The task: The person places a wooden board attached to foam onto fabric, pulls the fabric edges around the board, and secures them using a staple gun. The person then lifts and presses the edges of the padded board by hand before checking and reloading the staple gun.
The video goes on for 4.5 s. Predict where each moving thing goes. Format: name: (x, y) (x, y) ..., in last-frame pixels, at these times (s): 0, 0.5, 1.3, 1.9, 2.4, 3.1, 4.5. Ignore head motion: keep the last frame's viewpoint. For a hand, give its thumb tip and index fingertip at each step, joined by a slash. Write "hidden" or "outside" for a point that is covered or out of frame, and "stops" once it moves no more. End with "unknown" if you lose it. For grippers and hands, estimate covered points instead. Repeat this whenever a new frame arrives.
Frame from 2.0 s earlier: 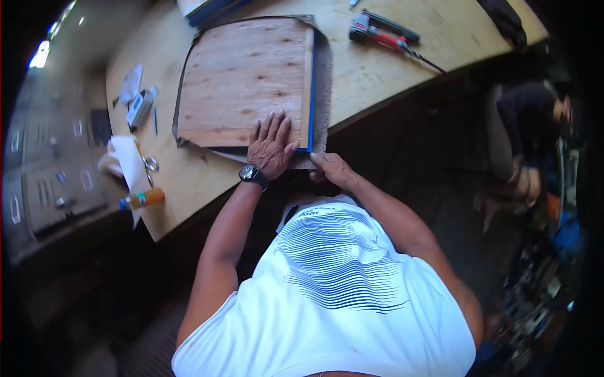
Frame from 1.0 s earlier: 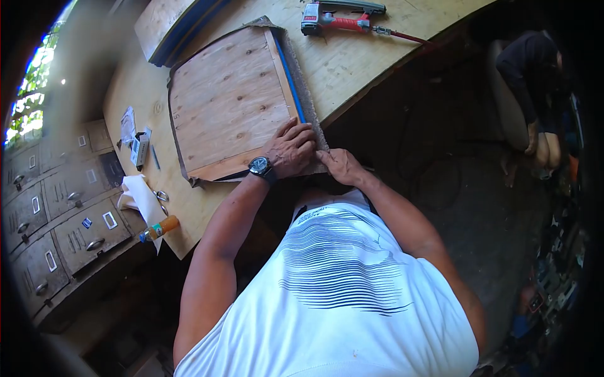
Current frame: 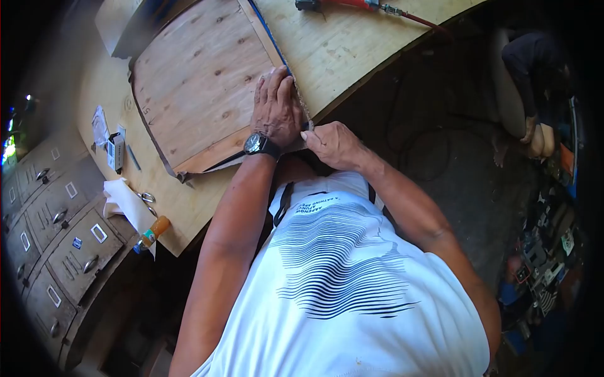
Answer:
red and grey pneumatic staple gun: (330, 4) (330, 4) (330, 4) (330, 4) (330, 4) (330, 4) (342, 145)
left hand: (296, 100)/(294, 79) (283, 90)/(267, 71) (284, 74)/(260, 53) (288, 127)/(296, 102) (293, 159)/(300, 123) (303, 127)/(296, 109) (290, 118)/(290, 109)
right hand: (305, 139)/(319, 147) (317, 119)/(330, 138) (306, 128)/(323, 135) (301, 140)/(309, 142) (287, 130)/(302, 137) (287, 119)/(300, 128) (330, 171)/(336, 158)

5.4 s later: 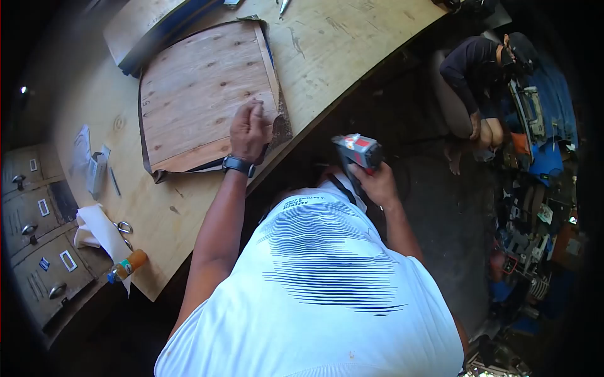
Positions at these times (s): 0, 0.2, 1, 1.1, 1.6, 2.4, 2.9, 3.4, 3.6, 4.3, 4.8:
fabric-covered padded plywood board: (206, 98) (207, 95) (217, 89) (216, 100) (212, 112) (259, 99) (315, 17) (288, 15) (298, 5) outside (307, 15)
red and grey pneumatic staple gun: (359, 153) (384, 157) (348, 11) (347, 5) (361, 10) stops
left hand: (263, 112)/(261, 108) (237, 101)/(242, 99) (275, 145)/(268, 153) (256, 170)/(250, 175) (186, 199)/(178, 201) (167, 128)/(193, 151) outside outside outside outside outside
right hand: (353, 170)/(357, 162) (379, 166)/(381, 157) (348, 27)/(341, 16) (342, 19)/(336, 7) (268, 42)/(261, 51) outside outside outside outside outside outside

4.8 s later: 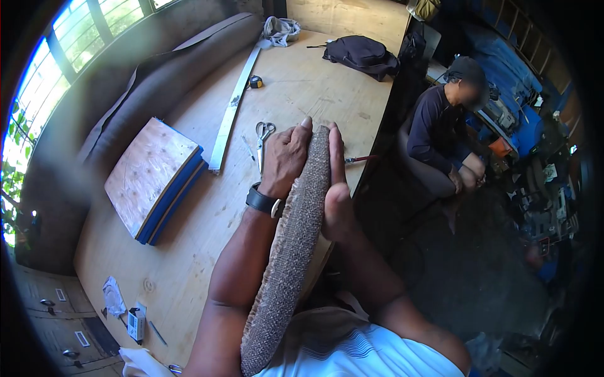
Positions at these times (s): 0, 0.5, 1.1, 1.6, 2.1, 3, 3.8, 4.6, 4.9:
fabric-covered padded plywood board: (291, 245) (271, 234) (266, 233) (264, 235) (260, 238) (254, 277) (263, 275) (257, 277) (258, 280)
red and grey pneumatic staple gun: (325, 156) (325, 156) (325, 156) (325, 156) (325, 156) (325, 156) (356, 214) (335, 245) (335, 248)
left hand: (306, 123)/(304, 149) (292, 116)/(287, 150) (266, 105)/(285, 135) (287, 112)/(283, 145) (286, 113)/(282, 147) (324, 245)/(318, 253) (312, 237)/(307, 240) stops
right hand: (332, 189)/(331, 130) (257, 309)/(251, 212) (272, 228)/(284, 154) (296, 207)/(298, 144) (293, 225)/(281, 161) (333, 246)/(332, 254) (358, 235)/(358, 221) (348, 261)/(340, 249) (343, 264)/(342, 255)

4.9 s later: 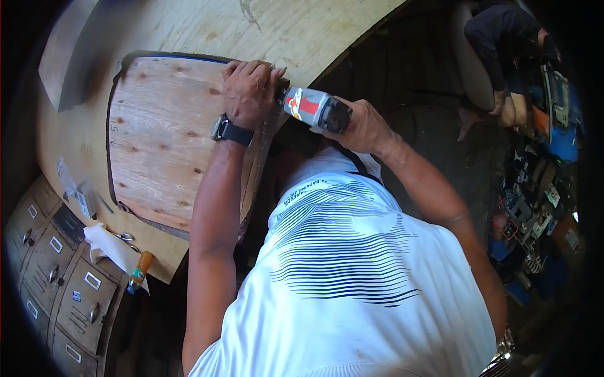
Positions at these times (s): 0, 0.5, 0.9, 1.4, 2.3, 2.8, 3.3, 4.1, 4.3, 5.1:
fabric-covered padded plywood board: (181, 139) (181, 154) (170, 142) (171, 144) (167, 153) (167, 154) (168, 153) (159, 158) (162, 156) (166, 152)
red and grey pneumatic staple gun: (315, 107) (296, 156) (287, 174) (265, 170) (231, 181) (224, 194) (223, 197) (205, 208) (198, 224) (202, 196)
left hand: (283, 69)/(275, 73) (269, 155)/(247, 150) (258, 144)/(235, 143) (264, 132)/(243, 139) (233, 122)/(227, 135) (232, 120)/(226, 133) (234, 147)/(224, 156) (217, 145)/(215, 157) (219, 145)/(216, 154) (222, 163)/(216, 174)
right hand: (323, 132)/(326, 116) (315, 138)/(317, 121) (310, 143)/(313, 131) (309, 147)/(312, 134) (296, 145)/(298, 132) (288, 156)/(288, 138) (283, 156)/(285, 139) (277, 160)/(275, 143) (271, 172)/(269, 152) (276, 163)/(272, 148)

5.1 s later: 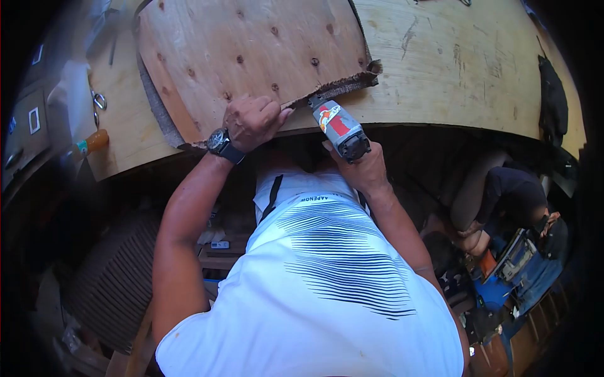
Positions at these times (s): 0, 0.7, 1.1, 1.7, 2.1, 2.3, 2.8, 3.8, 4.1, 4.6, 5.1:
fabric-covered padded plywood board: (249, 53) (229, 57) (226, 60) (222, 55) (218, 62) (218, 61) (207, 70) (203, 65) (228, 47) (248, 46) (193, 56)
red and grey pneumatic staple gun: (340, 130) (332, 125) (314, 131) (318, 131) (305, 134) (296, 136) (289, 139) (274, 142) (260, 145) (255, 147) (270, 141)
left hand: (287, 111)/(272, 114) (279, 100)/(267, 106) (276, 109)/(263, 108) (256, 119)/(245, 122) (247, 113)/(237, 121) (248, 113)/(239, 118) (230, 133)/(218, 137) (225, 123)/(217, 131) (224, 126)/(215, 132) (237, 138)/(221, 124) (218, 134)/(207, 138)
right hand: (331, 151)/(339, 138) (321, 152)/(328, 142) (306, 156)/(314, 146) (303, 153)/(313, 143) (292, 159)/(301, 144) (284, 163)/(294, 147) (275, 163)/(285, 152) (263, 169)/(274, 149) (259, 170)/(271, 154) (252, 166)/(268, 160) (252, 162)/(267, 149)

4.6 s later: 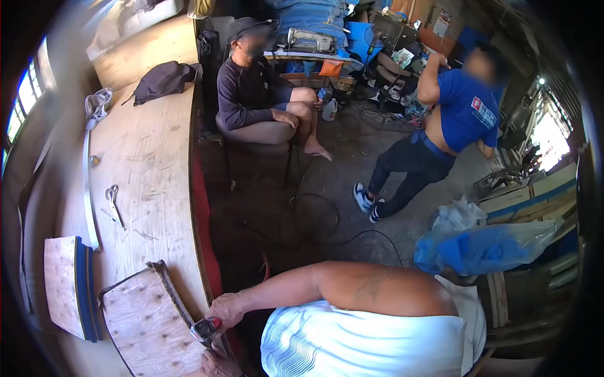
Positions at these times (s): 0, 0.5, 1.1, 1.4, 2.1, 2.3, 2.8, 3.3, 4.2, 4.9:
fabric-covered padded plywood board: (151, 325) (156, 352) (160, 356) (161, 355) (166, 358) (167, 360) (167, 359) (163, 356) (152, 331) (148, 330)
red and grey pneumatic staple gun: (207, 329) (208, 320) (213, 328) (217, 334) (220, 337) (223, 339) (230, 343) (234, 332) (176, 204) (170, 250)
left hand: (216, 341)/(209, 349) (208, 351)/(213, 358) (203, 354)/(211, 360) (206, 354)/(212, 361) (214, 360)/(214, 364) (212, 363)/(213, 366) (211, 364)/(213, 367) outside (156, 268)/(149, 266) (149, 267)/(148, 267)
right hand: (220, 332)/(219, 322) (223, 332)/(216, 322) (227, 337)/(220, 328) (230, 342)/(223, 334) (234, 346)/(226, 338) (236, 347)/(227, 340) (243, 346)/(233, 341) (249, 335)/(244, 328) (187, 200)/(174, 196) (178, 247)/(174, 243)

